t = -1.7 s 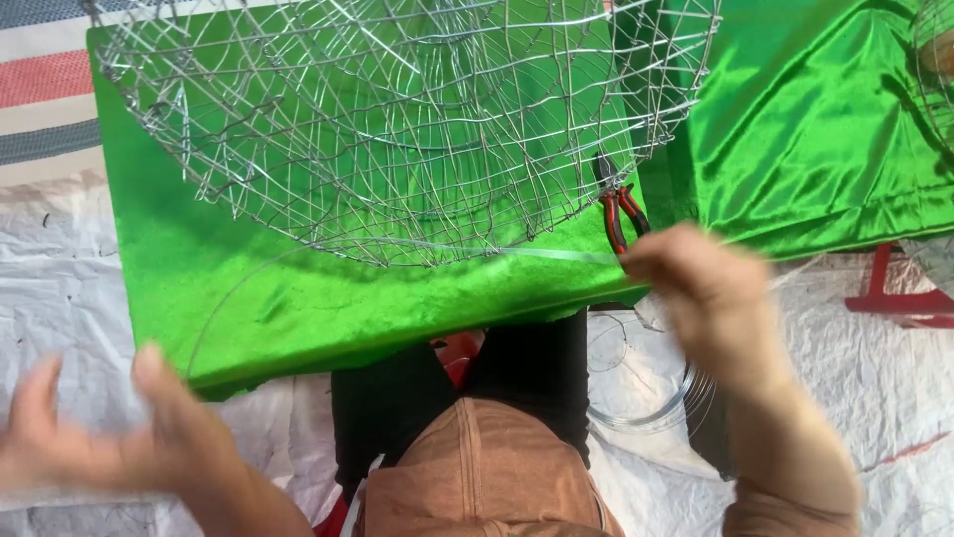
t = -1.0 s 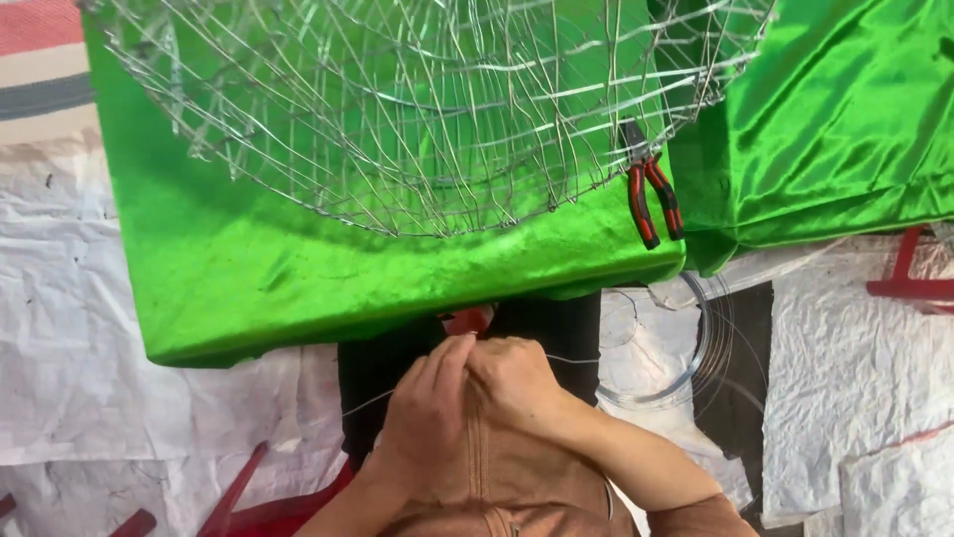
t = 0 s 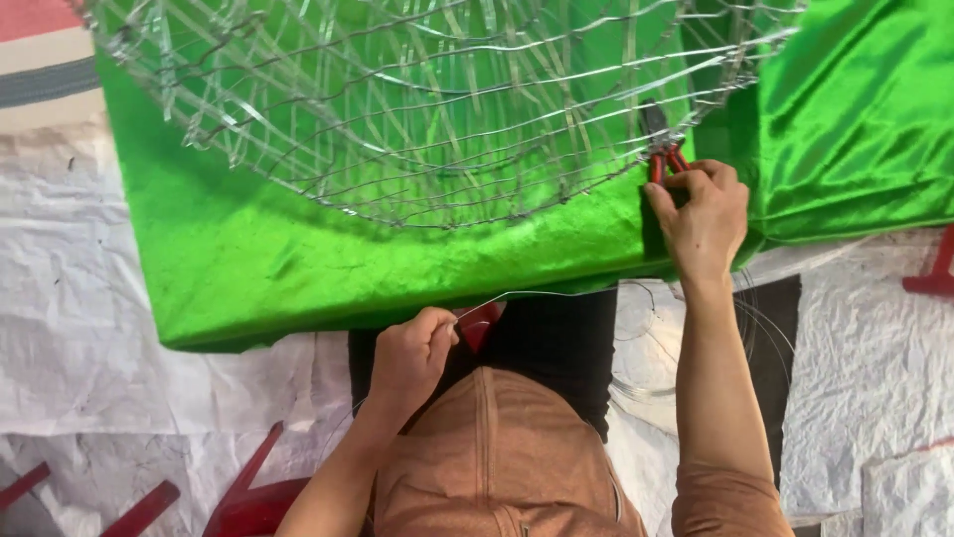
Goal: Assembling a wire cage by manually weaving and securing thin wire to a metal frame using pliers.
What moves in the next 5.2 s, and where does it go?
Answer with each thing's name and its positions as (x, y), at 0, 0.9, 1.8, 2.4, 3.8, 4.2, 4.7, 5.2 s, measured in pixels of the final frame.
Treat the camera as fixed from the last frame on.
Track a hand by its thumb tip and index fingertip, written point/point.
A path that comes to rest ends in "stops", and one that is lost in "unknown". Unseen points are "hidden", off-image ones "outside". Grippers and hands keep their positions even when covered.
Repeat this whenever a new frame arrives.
red and black pliers: (663, 154) (470, 354) (466, 376) (472, 373) (483, 368) (489, 384) (614, 189) (625, 199)
thin wire strand: (465, 313) (432, 320) (460, 329) (465, 331) (477, 327) (446, 322) (417, 333) (452, 348)
left hand: (446, 324)/(455, 326) (416, 331)/(426, 328) (446, 335)/(452, 341) (451, 339)/(454, 344) (471, 336)/(470, 337) (438, 329)/(438, 342) (380, 352)/(389, 346) (380, 353)/(390, 346)
right hand: (654, 192)/(672, 190) (486, 394)/(475, 381) (466, 397)/(466, 366) (454, 386)/(464, 357) (470, 386)/(480, 359) (504, 408)/(500, 392) (617, 228)/(640, 198) (665, 368)/(658, 360)

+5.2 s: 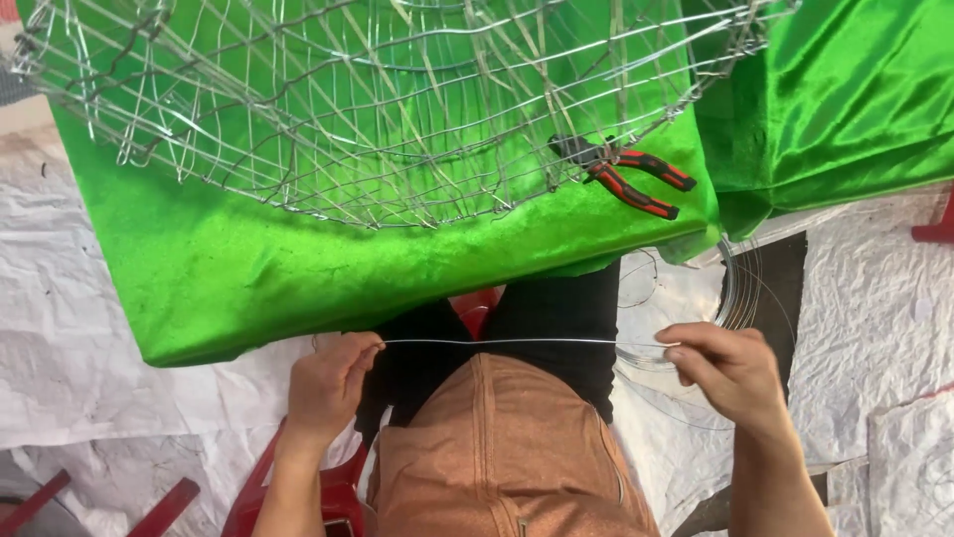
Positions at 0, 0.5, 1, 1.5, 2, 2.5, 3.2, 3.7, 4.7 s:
thin wire strand: (447, 342) (451, 366) (393, 343) (382, 376) outside (352, 516) (380, 418) (390, 386) (374, 427)
left hand: (374, 351)/(383, 343) (433, 373)/(440, 370) (416, 338)/(414, 334) (391, 378)/(392, 369) outside outside (121, 499)/(224, 496) outside/(116, 536) outside
right hand: (671, 347)/(664, 339) (721, 326)/(734, 310) (654, 314)/(642, 331) (501, 302)/(495, 291) (436, 462)/(414, 402) (432, 479)/(395, 456) (457, 383)/(445, 377) (552, 325)/(543, 321) (558, 415)/(565, 430)

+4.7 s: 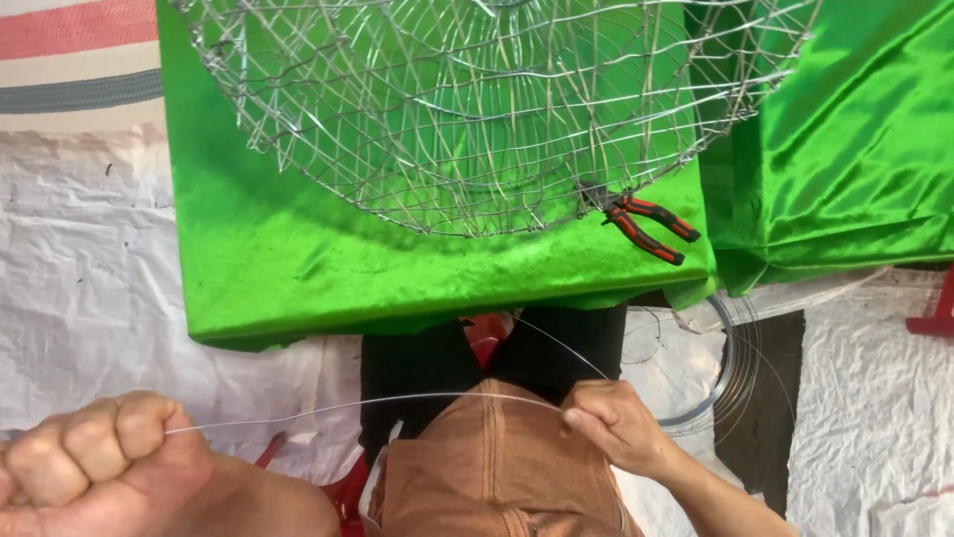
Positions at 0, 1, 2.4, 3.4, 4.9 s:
thin wire strand: (402, 397) (436, 247) (421, 261) (419, 239) (411, 241)
round wire cage: (492, 90) (492, 90) (455, 65) (442, 63) (449, 82)
left hand: outside/(46, 502) (319, 266)/(273, 188) (396, 145)/(398, 151) (389, 142)/(390, 159) (399, 157)/(396, 158)
right hand: (565, 415)/(568, 437) (611, 206)/(597, 209) (459, 101)/(479, 95) (475, 101)/(454, 117) (498, 127)/(436, 139)

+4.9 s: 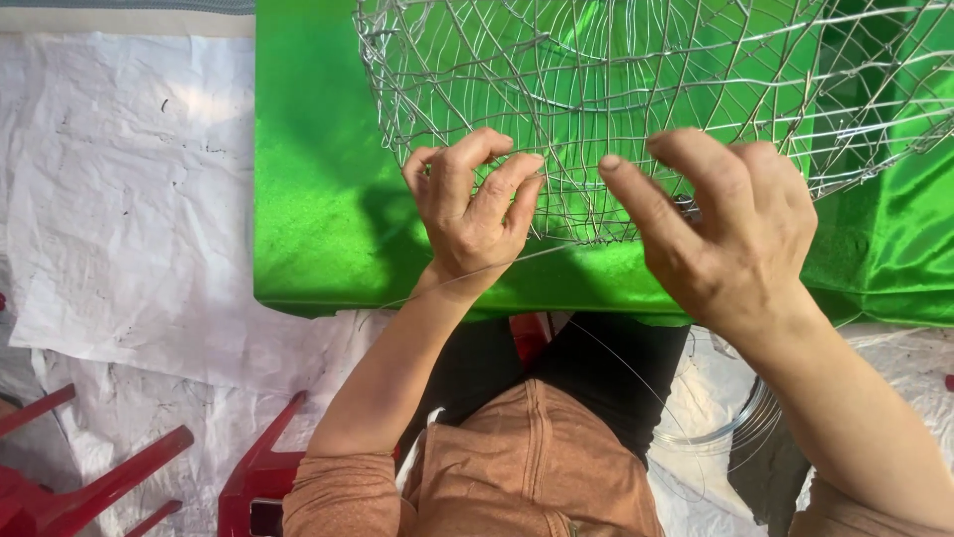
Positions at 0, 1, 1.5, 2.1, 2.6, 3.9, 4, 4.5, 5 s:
thin wire strand: (544, 254) (526, 247) (531, 237) (554, 253) (571, 250) (585, 257) (583, 255) (555, 250) (569, 235)
round wire cage: (641, 90) (629, 87) (638, 92) (633, 95) (608, 83) (658, 81) (667, 76) (658, 90) (629, 99)
left hand: (534, 156)/(536, 158) (555, 146)/(526, 140) (558, 137)/(527, 151) (557, 161)/(554, 151) (543, 156)/(537, 142) (575, 172)/(586, 169) (576, 171)/(584, 168) (581, 170)/(589, 164) (576, 171)/(586, 172)
right hand: (670, 144)/(606, 150) (566, 173)/(601, 147) (600, 144)/(605, 178) (627, 152)/(632, 143) (635, 137)/(632, 119) (648, 158)/(616, 154) (637, 155)/(612, 157) (599, 141)/(634, 170) (618, 142)/(636, 181)

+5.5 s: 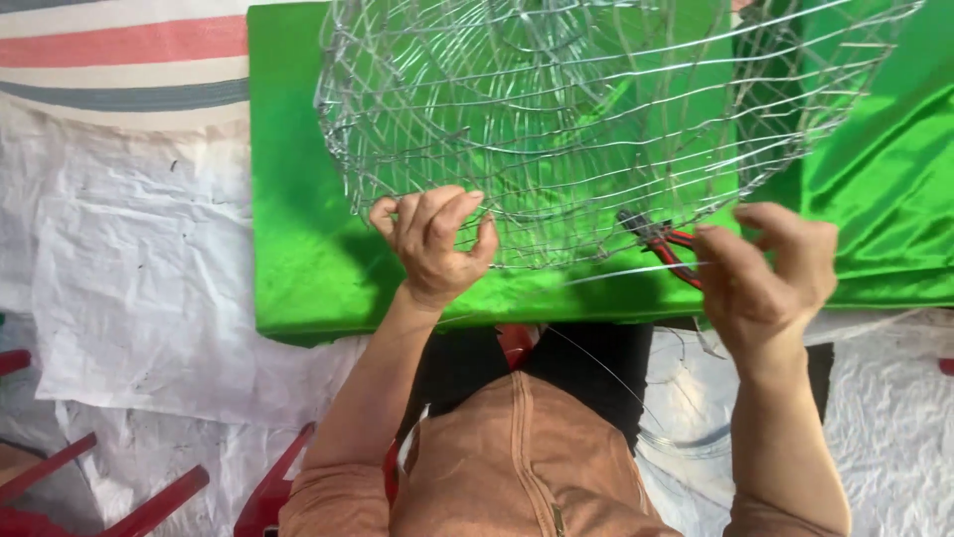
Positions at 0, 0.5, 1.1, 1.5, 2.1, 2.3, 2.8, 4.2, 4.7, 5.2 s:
thin wire strand: (611, 276) (502, 250) (501, 251) (510, 256) (560, 246) (573, 244) (595, 256) (478, 101) (882, 209) (884, 196)
round wire cage: (589, 112) (587, 87) (602, 84) (591, 77) (565, 84) (565, 86) (565, 85) (577, 55) (595, 38) (590, 43)
left hand: (479, 210)/(476, 199) (483, 193)/(495, 189) (478, 209)/(478, 191) (482, 200)/(502, 193) (474, 204)/(490, 196) (476, 204)/(493, 198) (466, 194)/(480, 187) (539, 177)/(567, 126) (611, 141)/(656, 101) (610, 140)/(657, 102)
right hand: (702, 227)/(697, 231) (575, 193)/(540, 183) (559, 192)/(552, 194) (572, 199)/(557, 192) (630, 175)/(639, 154) (644, 171)/(648, 170) (662, 210)/(670, 191) (673, 192)/(696, 174) (675, 143)/(697, 136) (700, 133)/(700, 137)

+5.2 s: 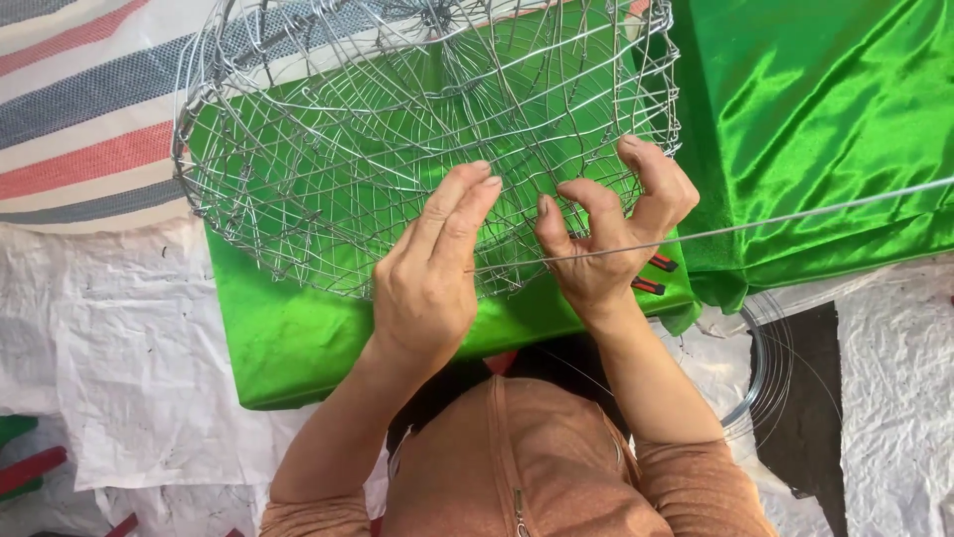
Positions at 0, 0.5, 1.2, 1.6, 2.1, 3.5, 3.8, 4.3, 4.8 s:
thin wire strand: (701, 234) (707, 204) (576, 342) (522, 351) (545, 358) (528, 392) (514, 377) (519, 376) (515, 393)
round wire cage: (432, 134) (431, 154) stops
left hand: (463, 219)/(493, 181) (465, 215)/(504, 176) (496, 394)/(503, 361) (445, 363)/(458, 354) (418, 379)/(432, 368) (500, 399)/(503, 398) (492, 377)/(492, 400) (442, 372)/(441, 388) (433, 389)/(436, 397)
right hand: (551, 191)/(562, 188) (578, 204)/(597, 185) (608, 346)/(606, 312) (571, 344)/(579, 331) (652, 350)/(664, 337) (550, 381)/(537, 379) (549, 375)/(524, 369) (604, 370)/(598, 363) (610, 399)/(597, 391)

